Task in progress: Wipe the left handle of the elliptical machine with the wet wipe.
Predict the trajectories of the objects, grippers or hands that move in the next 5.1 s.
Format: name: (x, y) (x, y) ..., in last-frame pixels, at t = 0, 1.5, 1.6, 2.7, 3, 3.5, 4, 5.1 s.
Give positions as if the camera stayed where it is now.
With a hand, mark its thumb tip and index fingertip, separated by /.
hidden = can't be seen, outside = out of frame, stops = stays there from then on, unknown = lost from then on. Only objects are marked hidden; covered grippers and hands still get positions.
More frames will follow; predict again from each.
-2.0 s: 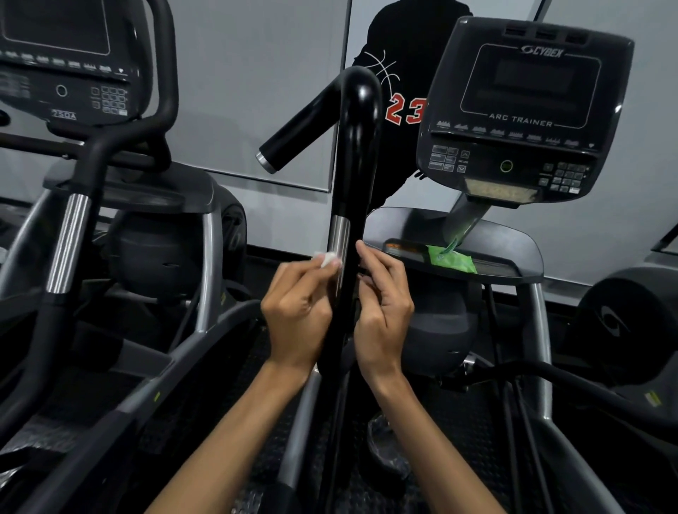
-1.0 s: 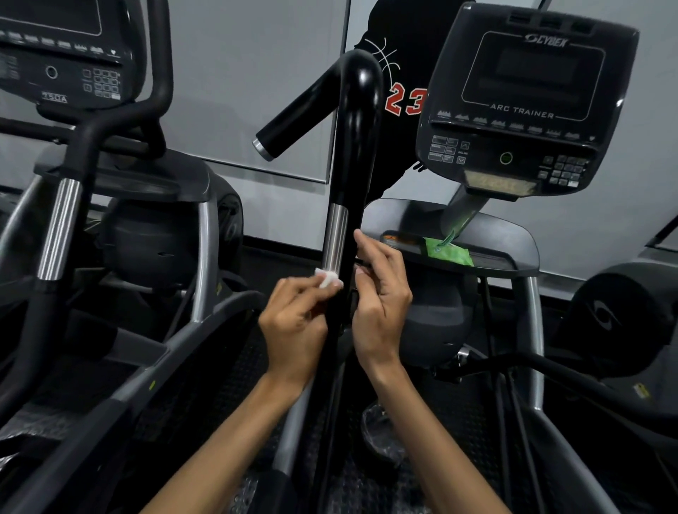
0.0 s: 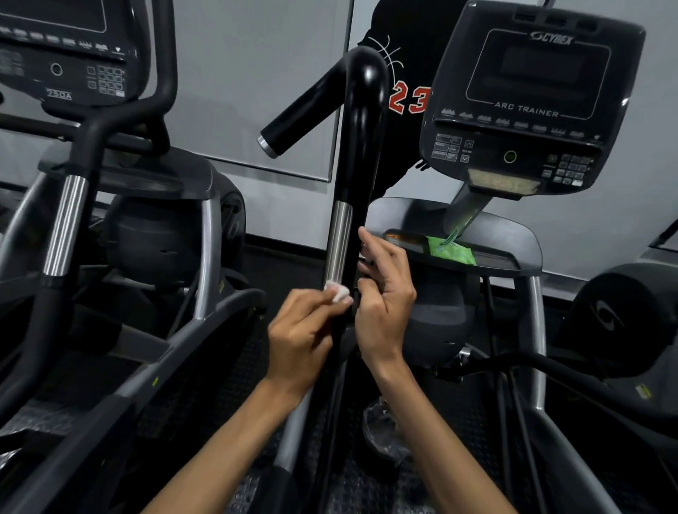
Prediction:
white wet wipe: (337, 290) (315, 297) (330, 298) (321, 317) (319, 321) (333, 322) (350, 272) (358, 208)
left hand: (323, 314)/(341, 295) (313, 307)/(319, 299) (322, 314)/(334, 301) (318, 330)/(325, 323) (313, 334)/(323, 328) (320, 338)/(338, 321) (350, 280)/(346, 248) (331, 199)/(334, 177)
right hand: (366, 284)/(362, 229) (362, 333)/(351, 279) (360, 334)/(351, 279) (364, 329)/(355, 287) (365, 330)/(357, 289) (363, 331)/(355, 292) (361, 287)/(362, 277) (361, 212)/(369, 207)

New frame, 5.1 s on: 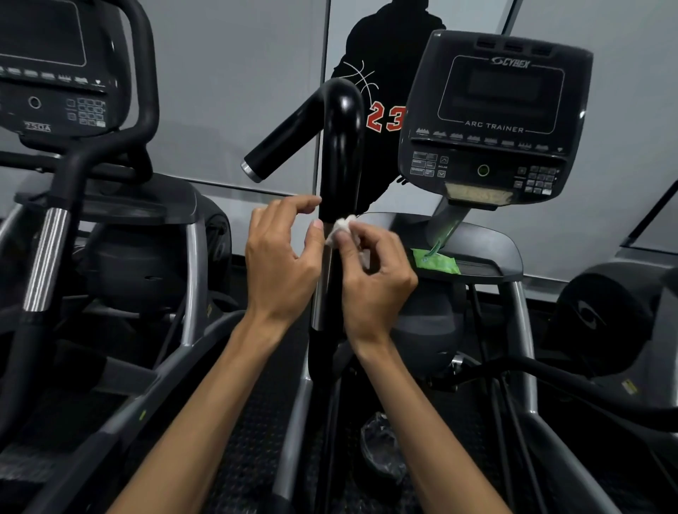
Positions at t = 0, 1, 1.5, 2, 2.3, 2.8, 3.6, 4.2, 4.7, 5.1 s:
white wet wipe: (342, 228) (341, 233) (360, 222) (353, 229) (350, 233) (344, 245) (362, 239) (347, 255) (357, 226) (357, 220)
left hand: (316, 221)/(318, 200) (310, 232)/(326, 192) (310, 236)/(327, 195) (309, 240)/(325, 195) (314, 240)/(327, 196) (320, 242)/(326, 201) (314, 234)/(324, 203) (312, 236)/(323, 203) stops
right hand: (346, 232)/(353, 227) (338, 241)/(345, 233) (363, 221)/(362, 216) (355, 231)/(359, 221) (345, 234)/(351, 224) (335, 251)/(342, 240) (360, 237)/(364, 228) (347, 258)/(352, 247) (359, 229)/(358, 223) (356, 222)/(352, 214)

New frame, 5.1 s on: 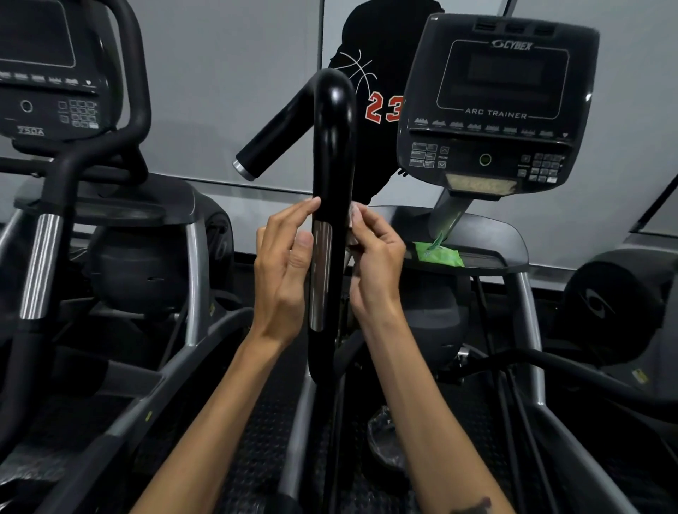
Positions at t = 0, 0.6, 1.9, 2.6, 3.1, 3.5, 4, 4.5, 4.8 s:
white wet wipe: (353, 216) (353, 237) (347, 251) (345, 251) (335, 270) (340, 271) (348, 260) (339, 269) (337, 272)
left hand: (301, 231)/(318, 200) (303, 234)/(316, 201) (305, 237)/(318, 204) (306, 239)/(317, 206) (300, 240)/(315, 208) (316, 250)/(316, 212) (318, 258)/(316, 216) (323, 252)/(315, 214) (318, 250)/(316, 214)
right hand: (351, 218)/(347, 210) (351, 245)/(356, 233) (346, 257)/(352, 248) (340, 256)/(346, 249) (329, 274)/(334, 265) (334, 275)/(340, 267) (341, 259)/(347, 255) (336, 276)/(342, 264) (335, 280)/(341, 266)

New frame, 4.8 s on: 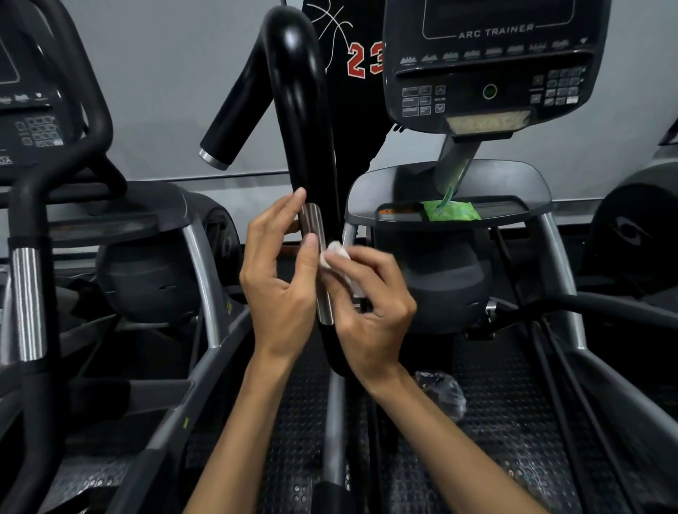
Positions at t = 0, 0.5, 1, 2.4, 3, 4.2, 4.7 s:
white wet wipe: (336, 258) (348, 252) (342, 265) (350, 236) (348, 268) (345, 281) (338, 270)
left hand: (308, 237)/(298, 196) (303, 255)/(301, 199) (312, 266)/(301, 199) (308, 262)/(288, 207) (304, 268)/(286, 212) (309, 275)/(293, 224) (306, 271)/(289, 221)
right hand: (336, 267)/(339, 251) (350, 258)/(353, 244) (343, 274)/(344, 259) (349, 239)/(340, 230) (342, 269)/(348, 257) (344, 289)/(349, 276) (335, 279)/(340, 266)

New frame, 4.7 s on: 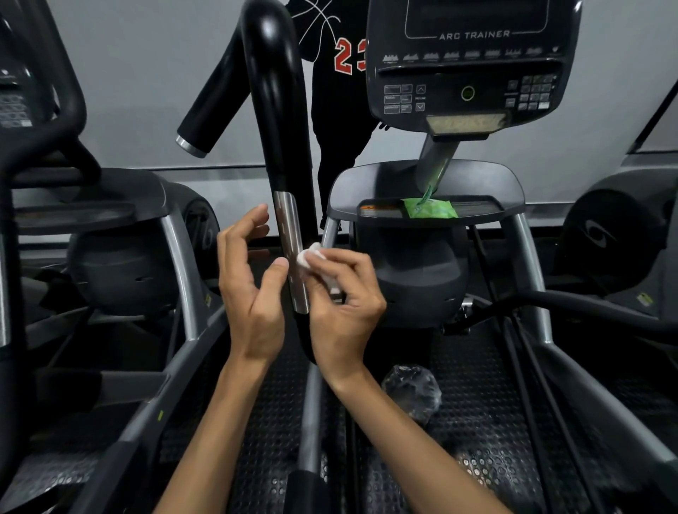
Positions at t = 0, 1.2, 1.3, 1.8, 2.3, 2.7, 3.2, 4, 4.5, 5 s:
white wet wipe: (314, 260) (327, 265) (328, 247) (329, 307) (326, 252) (325, 264) (321, 296) (325, 296) (331, 305) (294, 279)
left hand: (281, 259)/(265, 209) (278, 258)/(275, 221) (277, 256)/(275, 220) (276, 251)/(274, 217) (285, 257)/(273, 220) (284, 260)/(272, 221) (273, 269)/(272, 230) (258, 265)/(272, 233) (259, 267)/(274, 235) (274, 288)/(280, 271)
right hand: (310, 268)/(315, 256) (330, 271)/(325, 257) (328, 253)/(325, 237) (318, 272)/(306, 265) (326, 258)/(320, 250) (317, 269)/(320, 255) (316, 299)/(321, 293) (324, 302)/(324, 294) (324, 304)/(326, 300) (283, 284)/(298, 279)

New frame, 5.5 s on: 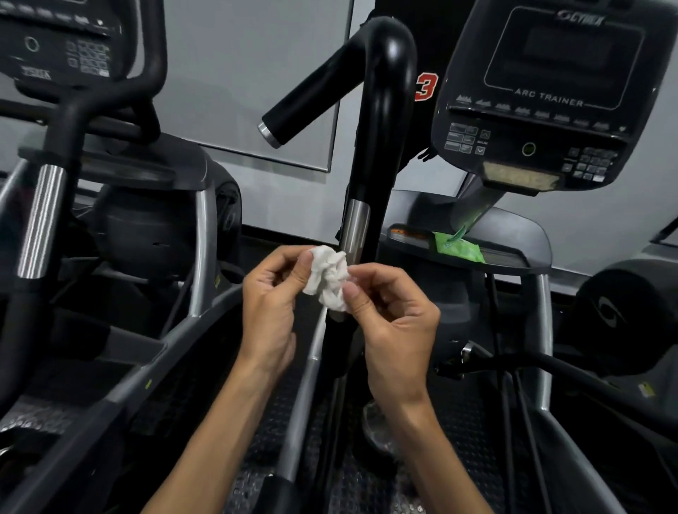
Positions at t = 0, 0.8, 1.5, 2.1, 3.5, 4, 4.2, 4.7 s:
white wet wipe: (328, 276) (323, 276) (317, 276) (342, 184) (337, 225) (340, 212) (331, 273) (331, 296)
left hand: (315, 254)/(325, 253) (291, 235)/(299, 237) (316, 254)/(317, 244) (342, 188)/(339, 178) (337, 229)/(343, 215) (341, 218)/(345, 196) (334, 260)/(346, 247) (331, 265)/(347, 261)
right hand: (341, 286)/(350, 275) (333, 302)/(330, 253) (321, 285)/(325, 267) (381, 211)/(399, 181) (384, 213)/(399, 171) (379, 220)/(401, 169) stops

